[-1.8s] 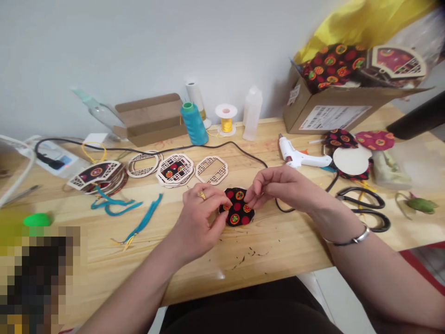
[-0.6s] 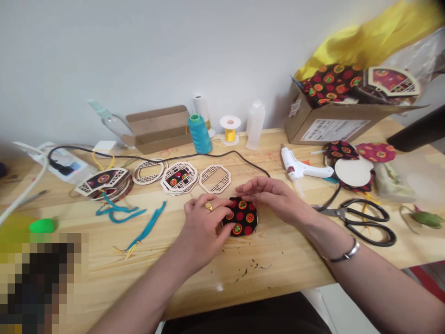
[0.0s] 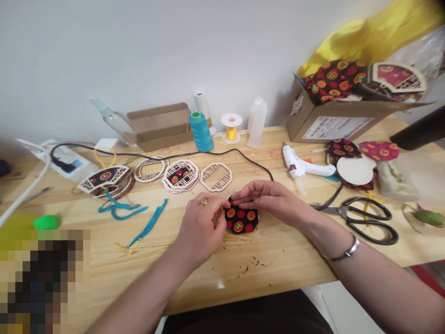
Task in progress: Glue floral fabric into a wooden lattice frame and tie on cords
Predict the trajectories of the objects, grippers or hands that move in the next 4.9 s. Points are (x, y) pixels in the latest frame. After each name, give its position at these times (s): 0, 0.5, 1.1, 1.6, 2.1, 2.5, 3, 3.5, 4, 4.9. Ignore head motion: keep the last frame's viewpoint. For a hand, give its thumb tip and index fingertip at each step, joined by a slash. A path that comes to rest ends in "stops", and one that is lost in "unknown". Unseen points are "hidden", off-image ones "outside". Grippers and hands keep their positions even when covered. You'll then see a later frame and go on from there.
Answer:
left hand: (219, 212)/(230, 208) (234, 220)/(242, 218) (233, 221)/(242, 219) (230, 214)/(239, 212) (227, 209)/(235, 214) (229, 209)/(235, 209) (235, 221)/(238, 215) (237, 224)/(238, 213) (231, 218)/(235, 211) (215, 206)/(228, 201)
right hand: (251, 206)/(243, 198) (249, 206)/(241, 200) (262, 212)/(250, 213) (267, 205)/(264, 206) (250, 230)/(247, 234) (273, 248)/(283, 259) (266, 218)/(266, 224) (255, 201)/(254, 197) (264, 202)/(262, 201) (264, 200)/(263, 198)

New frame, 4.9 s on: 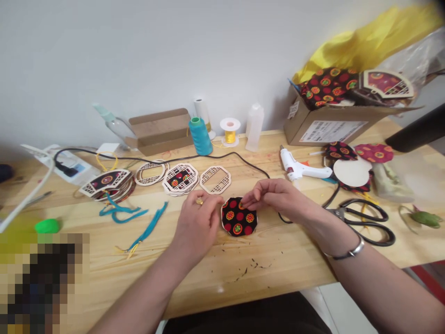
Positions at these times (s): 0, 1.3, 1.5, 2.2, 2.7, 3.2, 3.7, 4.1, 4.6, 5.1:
octagonal wooden lattice frame: (216, 180) (216, 180) (210, 184) (210, 187) (211, 187) (217, 198) (225, 215) (229, 215) (206, 193) (199, 195)
left hand: (214, 209)/(227, 204) (204, 201)/(213, 193) (205, 200)/(214, 191) (191, 189)/(199, 181) (212, 200)/(213, 200) unknown
right hand: (262, 202)/(260, 200) (253, 194)/(253, 195) (253, 195)/(253, 196) (252, 197)/(252, 198) (251, 197)/(252, 200) (252, 196)/(251, 199) (241, 214)/(242, 221) (243, 213)/(250, 219) (246, 210)/(250, 220) (305, 167)/(292, 159)

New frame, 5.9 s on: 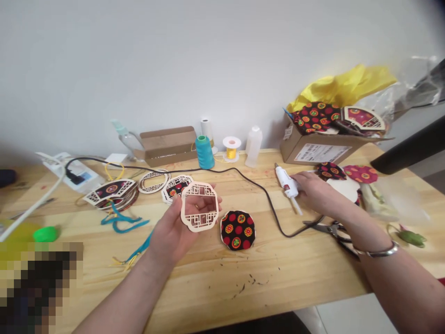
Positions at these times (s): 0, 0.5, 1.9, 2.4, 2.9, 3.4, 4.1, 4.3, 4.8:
octagonal wooden lattice frame: (200, 207) (206, 211) (204, 210) (210, 215) (205, 219) (222, 268) stops
white hot glue gun: (289, 184) (293, 182) (271, 201) (292, 194) (261, 205) (260, 213) (251, 216) stops
left hand: (181, 193)/(212, 187) (193, 202)/(217, 192) (201, 198)/(214, 201) (210, 203)/(217, 202) (213, 212)/(217, 206) (222, 321)/(239, 249) (224, 313)/(236, 245) stops
right hand: (296, 189)/(288, 184) (296, 189)/(286, 173) (265, 214)/(276, 215) (283, 205)/(295, 204) (256, 221)/(272, 215) (253, 228)/(268, 224) (244, 229)/(258, 228) stops

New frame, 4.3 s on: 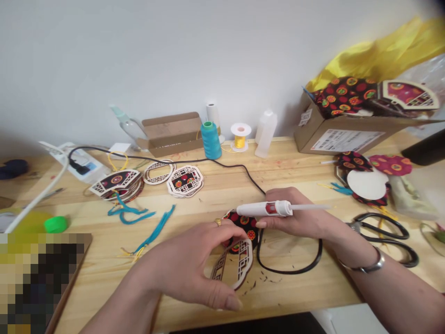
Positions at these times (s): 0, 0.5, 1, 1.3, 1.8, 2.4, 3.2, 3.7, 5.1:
octagonal wooden lattice frame: (233, 263) (233, 263) (234, 262) (234, 262) (234, 260) (234, 259) (235, 260) (235, 260) (229, 247)
white hot glue gun: (265, 209) (264, 210) (265, 209) (269, 207) (284, 201) (286, 201) (293, 207) (293, 209) (297, 210)
left hand: (236, 314)/(248, 240) (236, 314)/(249, 243) (237, 315)/(251, 242) (237, 316)/(250, 240) (234, 311)/(250, 238) (233, 309)/(248, 238) (233, 307)/(248, 237) (236, 306)/(249, 236) (231, 288)/(242, 228)
right hand: (256, 224)/(272, 221) (255, 226)/(269, 222) (256, 224)/(273, 221) (259, 223)/(278, 218) (274, 217)/(296, 212) (277, 217)/(295, 212) (287, 225)/(303, 218) (290, 227)/(305, 220) (294, 232)/(310, 222)

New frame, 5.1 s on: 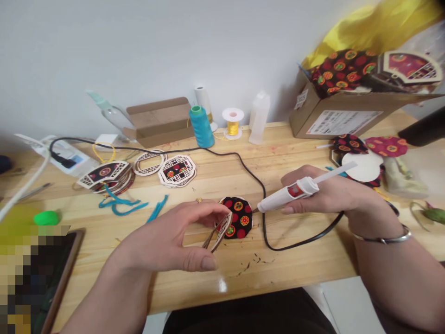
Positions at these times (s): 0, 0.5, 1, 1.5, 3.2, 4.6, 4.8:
octagonal wooden lattice frame: (218, 232) (221, 233) (222, 235) (222, 234) (227, 235) (207, 220) (205, 221)
white hot glue gun: (289, 194) (279, 213) (279, 213) (283, 208) hidden (254, 216) (253, 216)
left hand: (219, 271)/(233, 214) (222, 272)/(233, 213) (222, 270)/(235, 218) (220, 269)/(233, 216) (230, 272)/(242, 225) (215, 235)/(220, 209) (215, 235)/(221, 208)
right hand: (285, 215)/(302, 205) (277, 237)/(287, 226) (277, 237)/(286, 226) (280, 233)/(287, 224) unknown

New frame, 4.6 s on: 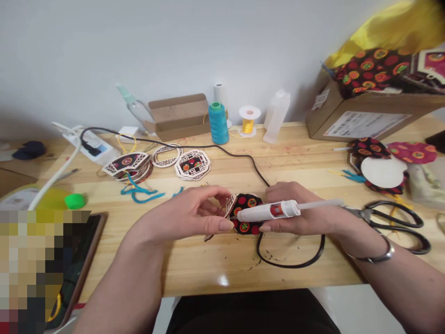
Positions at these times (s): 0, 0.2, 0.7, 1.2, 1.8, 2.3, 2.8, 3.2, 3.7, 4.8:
octagonal wooden lattice frame: (224, 212) (223, 212) (224, 212) (221, 205) (224, 202) (225, 202) (224, 202) (224, 203) (229, 202) (244, 202)
white hot glue gun: (270, 212) (268, 212) (269, 216) (271, 199) (267, 202) (266, 202) (268, 199) (278, 197) (312, 164) (314, 160)
left hand: (233, 225)/(236, 202) (234, 225)/(237, 202) (239, 227)/(240, 203) (232, 210)/(232, 195) (235, 204)/(235, 190) (236, 204)/(234, 191) (235, 204)/(234, 192) (236, 203)/(235, 191) (238, 204)/(234, 184) (259, 221)/(240, 178)
right hand: (260, 231)/(279, 221) (260, 231)/(277, 221) (261, 237)/(277, 224) (260, 214)/(284, 209) (258, 214)/(277, 210) (258, 216)/(278, 210) (257, 214)/(278, 210) (267, 206)/(285, 203) (312, 169)/(313, 162) (259, 197)/(263, 205)

